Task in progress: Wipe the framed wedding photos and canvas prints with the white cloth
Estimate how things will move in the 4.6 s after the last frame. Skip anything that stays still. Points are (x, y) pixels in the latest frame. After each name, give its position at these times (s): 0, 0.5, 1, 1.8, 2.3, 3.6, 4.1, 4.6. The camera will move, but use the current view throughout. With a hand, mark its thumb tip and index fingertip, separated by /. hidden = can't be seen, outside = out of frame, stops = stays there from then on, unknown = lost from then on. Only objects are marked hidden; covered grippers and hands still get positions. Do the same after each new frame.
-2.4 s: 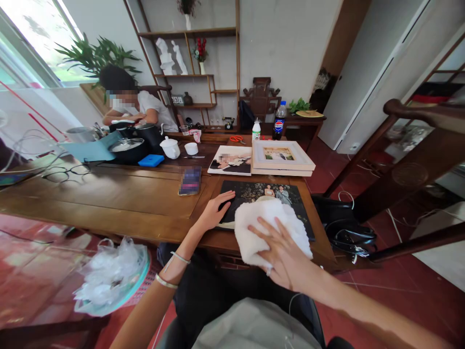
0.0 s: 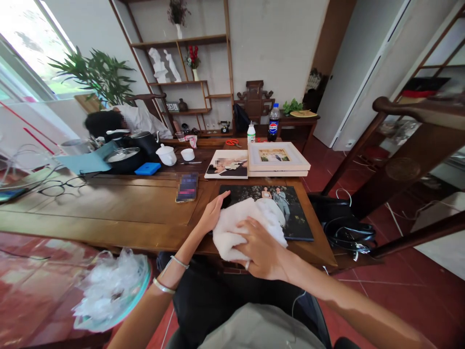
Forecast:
white cloth: (248, 227) (290, 194) (270, 211) (265, 223) (282, 199) (293, 232) (280, 193) (270, 210)
left hand: (223, 196)/(231, 192) (229, 205)/(234, 195) stops
right hand: (235, 260)/(230, 254) (278, 205)/(277, 203) (265, 234)/(259, 230) (265, 249)/(254, 245) (273, 211)/(270, 207) (304, 264)/(289, 264) (270, 206)/(265, 203) (266, 234)/(254, 228)

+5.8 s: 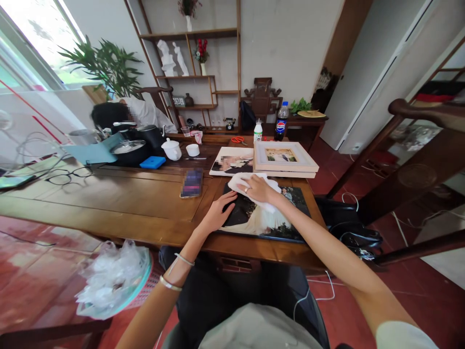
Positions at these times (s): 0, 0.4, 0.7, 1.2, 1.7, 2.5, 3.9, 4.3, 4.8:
white cloth: (254, 187) (257, 188) (261, 202) (258, 227) (298, 194) (292, 191) (296, 239) (289, 192) (286, 235)
right hand: (237, 186)/(236, 181) (242, 188)/(240, 183) (245, 217)/(241, 211) (248, 259)/(247, 256) (287, 204)/(284, 200) (281, 195)/(278, 191) (297, 274)/(293, 277) (278, 198)/(273, 194) (285, 267)/(276, 266)

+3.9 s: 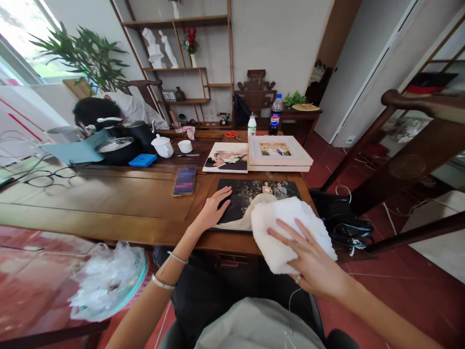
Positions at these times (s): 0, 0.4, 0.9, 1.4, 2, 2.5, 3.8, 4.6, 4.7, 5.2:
white cloth: (291, 233) (283, 186) (280, 229) (272, 182) (269, 221) (264, 189) (244, 181) (279, 217) (288, 204) (287, 184)
right hand: (292, 268)/(288, 270) (272, 193)/(268, 189) (279, 262)/(271, 261) (258, 190)/(255, 184) (263, 257)/(252, 249) (249, 199)/(243, 193) (231, 184)/(229, 177) (273, 236)/(267, 231) (281, 217)/(277, 211) (276, 192)/(273, 189)

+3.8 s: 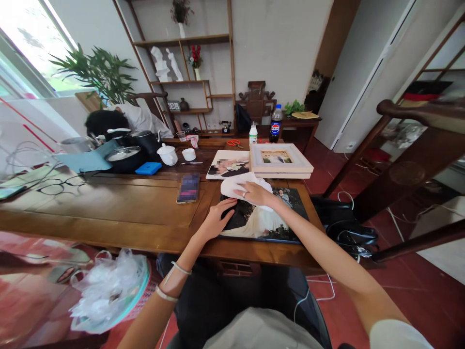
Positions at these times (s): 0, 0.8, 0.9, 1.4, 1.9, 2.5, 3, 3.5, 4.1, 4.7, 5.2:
white cloth: (246, 188) (282, 223) (290, 211) (289, 190) (284, 226) (289, 211) (287, 197) (282, 213) (282, 190) (271, 209) (269, 201)
right hand: (234, 191)/(232, 184) (276, 243)/(270, 238) (284, 224)/(279, 218) (278, 198)/(275, 195) (281, 253)/(278, 252) (281, 233)/(276, 231) (279, 208)/(275, 205) (276, 236)/(269, 233) (267, 198)/(265, 193) (262, 228)/(254, 224) (259, 218)/(248, 212)

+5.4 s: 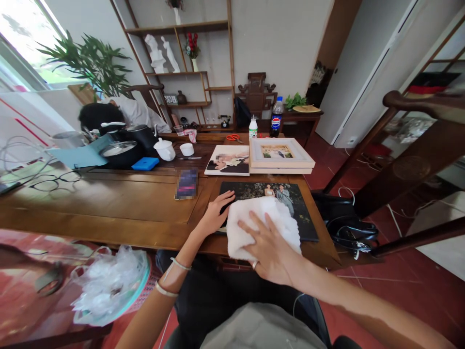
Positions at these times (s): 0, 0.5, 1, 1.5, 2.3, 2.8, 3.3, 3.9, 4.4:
white cloth: (262, 228) (267, 204) (271, 219) (243, 185) (257, 215) (290, 191) (291, 235) (290, 188) (294, 241)
right hand: (252, 259)/(241, 246) (254, 222)/(244, 211) (268, 242)/(257, 238) (229, 183)/(229, 176) (251, 242)/(243, 235) (280, 198)/(280, 189) (291, 261)/(285, 263) (280, 193)/(278, 186) (298, 275)/(292, 275)

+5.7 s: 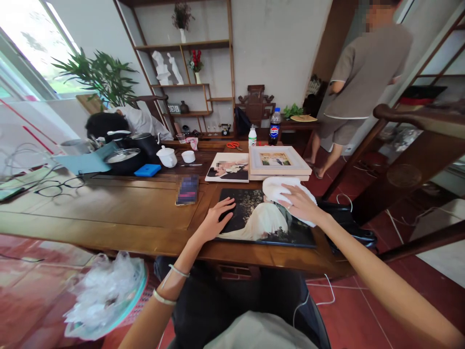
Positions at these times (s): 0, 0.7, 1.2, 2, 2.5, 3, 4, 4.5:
white cloth: (288, 195) (275, 200) (264, 233) (254, 229) (254, 233) (246, 191) (281, 210) (283, 210)
right hand: (279, 203)/(276, 199) (265, 211)/(262, 208) (259, 265)/(250, 259) (236, 259)/(232, 247) (248, 264)/(240, 257) (235, 193)/(232, 187) (279, 226)/(275, 221) (278, 228)/(274, 228)

